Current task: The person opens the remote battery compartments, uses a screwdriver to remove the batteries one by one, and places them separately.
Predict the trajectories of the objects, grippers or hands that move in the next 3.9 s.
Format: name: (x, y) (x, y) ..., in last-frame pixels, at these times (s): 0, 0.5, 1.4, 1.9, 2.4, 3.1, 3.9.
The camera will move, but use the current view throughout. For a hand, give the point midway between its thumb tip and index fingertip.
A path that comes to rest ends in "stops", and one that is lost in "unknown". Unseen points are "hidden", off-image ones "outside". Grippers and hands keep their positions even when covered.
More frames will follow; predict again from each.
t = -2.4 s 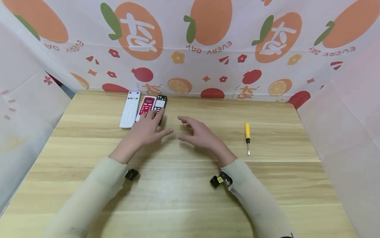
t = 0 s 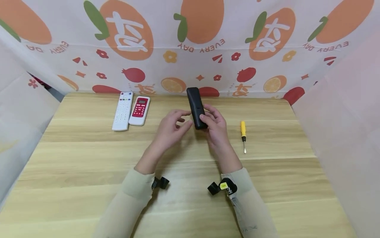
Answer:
black remote control: (197, 108) (197, 126) (191, 132) (190, 133) (190, 132) (190, 139) (189, 140)
black battery cover: (200, 118) (205, 126) (200, 131) (199, 132) (203, 130) (223, 126) (227, 137)
left hand: (182, 118) (186, 125) (183, 134) (183, 135) (181, 134) (181, 142) (180, 143)
right hand: (192, 110) (193, 117) (184, 128) (183, 128) (188, 131) (213, 127) (222, 128)

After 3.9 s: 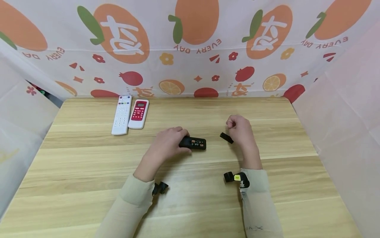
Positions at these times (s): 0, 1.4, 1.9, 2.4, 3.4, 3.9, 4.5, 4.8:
yellow-handled screwdriver: hidden (243, 136) (221, 126) (206, 129) (198, 147) (198, 153) (201, 143) (201, 105)
black and gold battery: (198, 141) (201, 144) (200, 145) (199, 145) (195, 144) (194, 142) (195, 120) (196, 111)
right hand: (222, 129) (232, 123) (212, 113) (196, 120) (189, 150) (192, 158) (196, 145) (196, 107)

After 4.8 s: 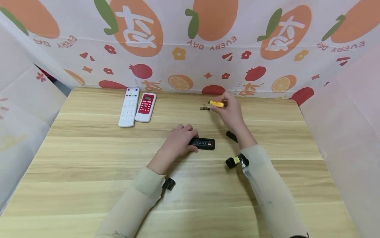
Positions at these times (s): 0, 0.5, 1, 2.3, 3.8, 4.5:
yellow-handled screwdriver: (212, 103) (216, 111) (238, 117) (218, 130) (210, 150) (213, 144)
black and gold battery: (205, 108) (211, 113) (224, 123) hidden (224, 124) (224, 124)
black and gold battery: (205, 145) (205, 145) (205, 145) (206, 145) (202, 144) (204, 131)
right hand: (205, 105) (208, 110) (231, 114) (209, 122) (199, 153) (201, 147)

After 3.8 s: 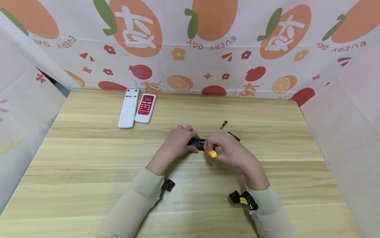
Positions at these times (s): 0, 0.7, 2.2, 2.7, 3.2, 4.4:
black remote control: (195, 143) (195, 143) (201, 141) (221, 113) (225, 103) (219, 107)
yellow-handled screwdriver: (210, 151) (213, 144) (246, 129) (266, 145) (270, 147) (260, 145)
black and gold battery: (202, 145) (204, 132) (201, 114) stops
left hand: (189, 145) (189, 145) (190, 143) (208, 115) (212, 104) (144, 119)
right hand: (199, 153) (201, 147) (236, 124) (248, 132) (251, 134) (242, 132)

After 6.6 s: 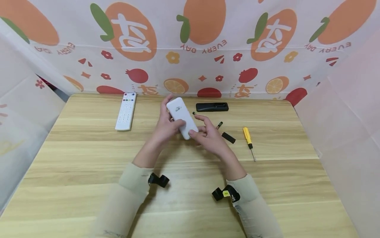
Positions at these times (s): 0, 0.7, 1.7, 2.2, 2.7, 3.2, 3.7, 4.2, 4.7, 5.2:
yellow-handled screwdriver: (249, 143) (249, 143) (249, 143) (249, 143) (249, 143) hidden hidden hidden (247, 138) (217, 123)
red and white remote control: (182, 118) (196, 120) (194, 129) (194, 129) (192, 130) (192, 130) (192, 132) (191, 135) (189, 137) (188, 139)
white battery cover: (189, 132) (211, 123) (209, 127) (210, 129) (213, 129) (233, 124) (233, 131) stops
black and green battery: hidden hidden hidden hidden hidden (206, 131) (206, 133) (203, 136) (201, 139) (199, 138)
left hand: (168, 108) (178, 109) (190, 131) (190, 132) (189, 132) (187, 132) (187, 134) (186, 136) (184, 139) (182, 141)
right hand: (182, 123) (196, 117) (193, 123) (194, 124) (195, 123) (221, 124) (224, 134) (232, 125) (235, 126) (212, 114)

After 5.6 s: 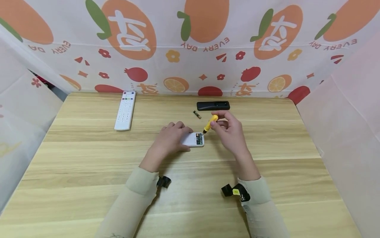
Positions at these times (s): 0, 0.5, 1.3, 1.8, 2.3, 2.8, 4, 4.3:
yellow-handled screwdriver: (207, 128) (202, 130) (183, 140) (201, 129) (196, 134) (199, 132) (201, 132) (202, 130)
right hand: (202, 118) (193, 121) (169, 140) (188, 123) (183, 133) (189, 128) (191, 130) (192, 127)

